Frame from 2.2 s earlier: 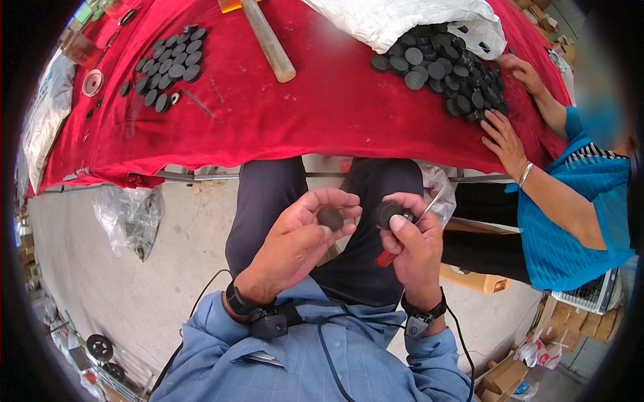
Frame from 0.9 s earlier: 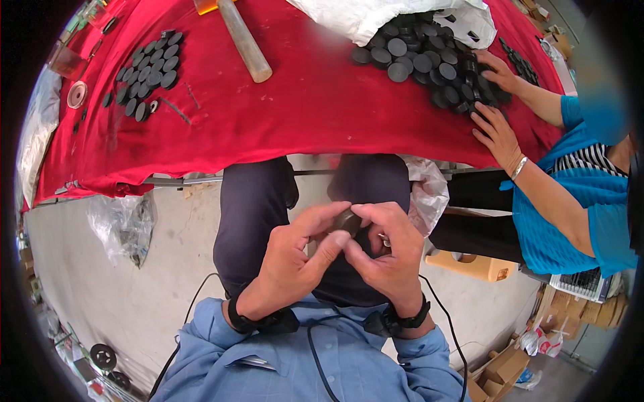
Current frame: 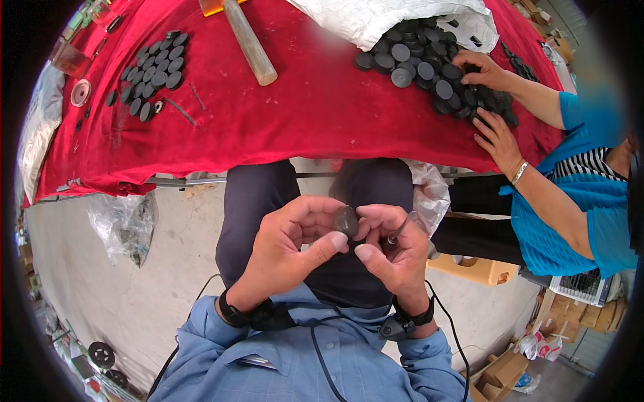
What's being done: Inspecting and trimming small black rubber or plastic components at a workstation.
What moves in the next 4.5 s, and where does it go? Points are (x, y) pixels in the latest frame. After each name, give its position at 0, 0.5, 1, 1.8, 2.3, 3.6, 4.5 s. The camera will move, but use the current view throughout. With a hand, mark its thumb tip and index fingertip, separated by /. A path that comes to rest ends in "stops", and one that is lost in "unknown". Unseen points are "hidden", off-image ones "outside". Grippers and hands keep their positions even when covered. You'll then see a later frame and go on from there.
red-handled screwdriver: (394, 236) (394, 239) (395, 247) (393, 248) (395, 253) (453, 229) (376, 189)
black plastic disc: (346, 222) (356, 225) (354, 233) (350, 241) (353, 244) (431, 212) hidden
left hand: (341, 236)/(343, 204) (335, 226)/(347, 219) (339, 240)/(346, 221) (336, 247)/(340, 227) (335, 250)/(342, 229) (343, 243)/(346, 243) (400, 100)/(405, 71)
right hand: (358, 248)/(363, 213) (359, 235)/(365, 216) (359, 241)/(364, 220) (355, 251)/(366, 231) (354, 251)/(363, 233) (434, 226)/(443, 214) (370, 192)/(372, 183)

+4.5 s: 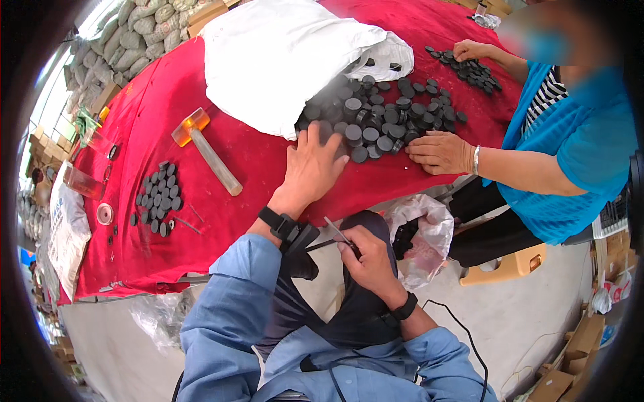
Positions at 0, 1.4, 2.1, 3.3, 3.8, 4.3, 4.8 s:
red-handled screwdriver: (348, 242) (352, 242) (353, 264) (351, 283) (354, 277) (353, 285) (358, 282)
handful of black plastic discs: (322, 134) (271, 190) (312, 264) (303, 294) (304, 293) (308, 297) (306, 298)
left hand: (344, 161)/(337, 136) (283, 181)/(280, 175) (306, 246)/(317, 248) (323, 293)/(323, 285) (326, 292)/(322, 283) (331, 300)/(325, 277) (330, 302)/(323, 283)
right hand: (344, 246)/(342, 239) (346, 246)/(344, 240) (331, 276)/(331, 253) (338, 299)/(329, 274) (339, 284)/(337, 275) (346, 277)/(335, 270) (346, 284)/(338, 278)

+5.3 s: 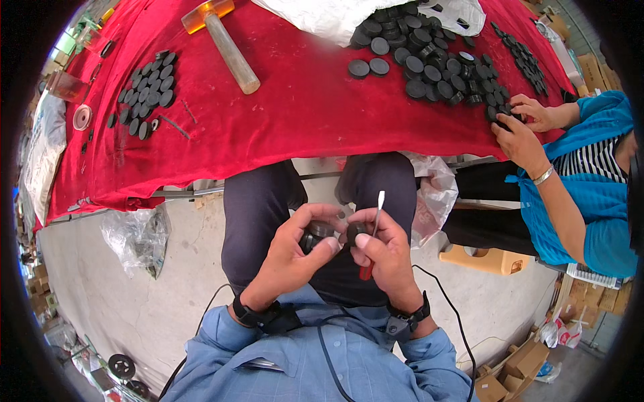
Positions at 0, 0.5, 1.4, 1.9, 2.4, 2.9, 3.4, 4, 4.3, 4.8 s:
red-handled screwdriver: (372, 237) (374, 237) (364, 246) (380, 232) (374, 227) (437, 201) (376, 245) (391, 259) (390, 265) (395, 257)
handful of black plastic discs: (315, 236) (317, 248) (306, 245) (305, 234) (308, 244) (309, 241) (314, 253) (312, 270) (314, 274) (307, 261)
black plastic disc: (357, 234) (362, 238) (353, 240) (369, 237) (366, 235) (432, 209) hidden hidden hidden hidden
black plastic disc: hidden hidden hidden (339, 231) (337, 225) (336, 219) (353, 242) (353, 255) (355, 257) (356, 250)
left hand: (337, 245)/(337, 217) (338, 245)/(336, 229) (337, 252)/(341, 224) (333, 237)/(334, 226) (327, 221)/(333, 234) (321, 213)/(337, 231) (344, 255)/(347, 227) (345, 263)/(345, 246) (345, 263)/(344, 249) (343, 256)/(341, 240)
right hand: (359, 234)/(352, 222) (341, 242)/(345, 224) (365, 228)/(341, 234) (356, 236)/(351, 216) (349, 239)/(350, 215) (420, 206)/(426, 193) (371, 238)/(351, 228) (357, 258)/(360, 244) (356, 256)/(361, 244) (362, 252)/(367, 237)

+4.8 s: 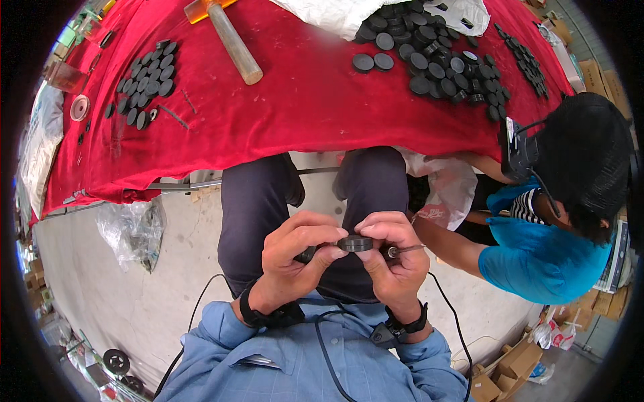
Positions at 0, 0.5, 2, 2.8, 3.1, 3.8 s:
red-handled screwdriver: (394, 251) (386, 241) (393, 237) (391, 241) (377, 248) (386, 235)
handful of black plastic discs: (306, 254) (309, 247) (322, 232) (313, 244) (311, 247) (304, 235)
black plastic disc: (355, 243) (358, 234) (381, 237) hidden hidden hidden
black plastic disc: hidden hidden (355, 227) (363, 235) (364, 233) (374, 229)
left hand: (342, 250)/(341, 233) (342, 242)/(342, 228) (341, 243)/(347, 211) (353, 254)/(355, 224) (350, 253)/(359, 216) (335, 237)/(336, 216)
right hand: (361, 246)/(367, 231) (351, 241)/(359, 222) (359, 236)/(364, 220) (367, 244)/(359, 227) (379, 231)/(356, 221) (355, 241)/(358, 205)

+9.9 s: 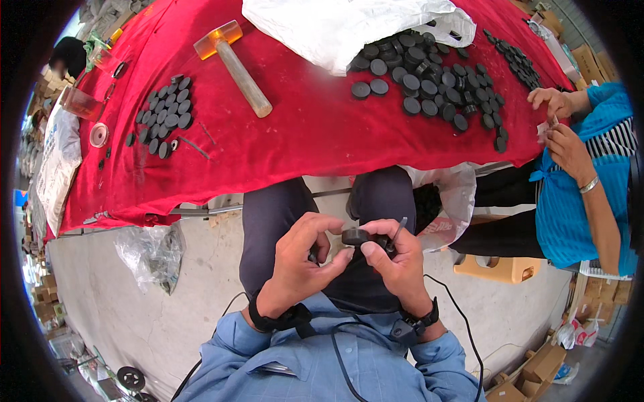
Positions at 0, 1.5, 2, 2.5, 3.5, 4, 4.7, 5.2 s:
red-handled screwdriver: (391, 242) (376, 256) (377, 256) (416, 239) (463, 215) (405, 252) (378, 244) (379, 243)
handful of black plastic discs: (312, 258) (319, 265) (322, 258) (310, 255) (315, 245) (311, 252) (308, 251) hidden
black plastic disc: (355, 237) (365, 256) (364, 253) hidden hidden hidden hidden hidden
black plastic disc: hidden hidden hidden (342, 250) (346, 237) (347, 244) stops
left hand: (341, 251)/(339, 225) (353, 269)/(362, 237) (355, 268)/(360, 237) (340, 264)/(336, 238) (342, 256)/(337, 228) (341, 262)/(338, 234) stops
right hand: (364, 248)/(363, 232) (377, 247)/(352, 245) (373, 242)/(350, 244) (424, 220)/(424, 211) (448, 212)/(447, 207) (386, 242)/(381, 233) (357, 243)/(353, 234) (360, 243)/(355, 233)

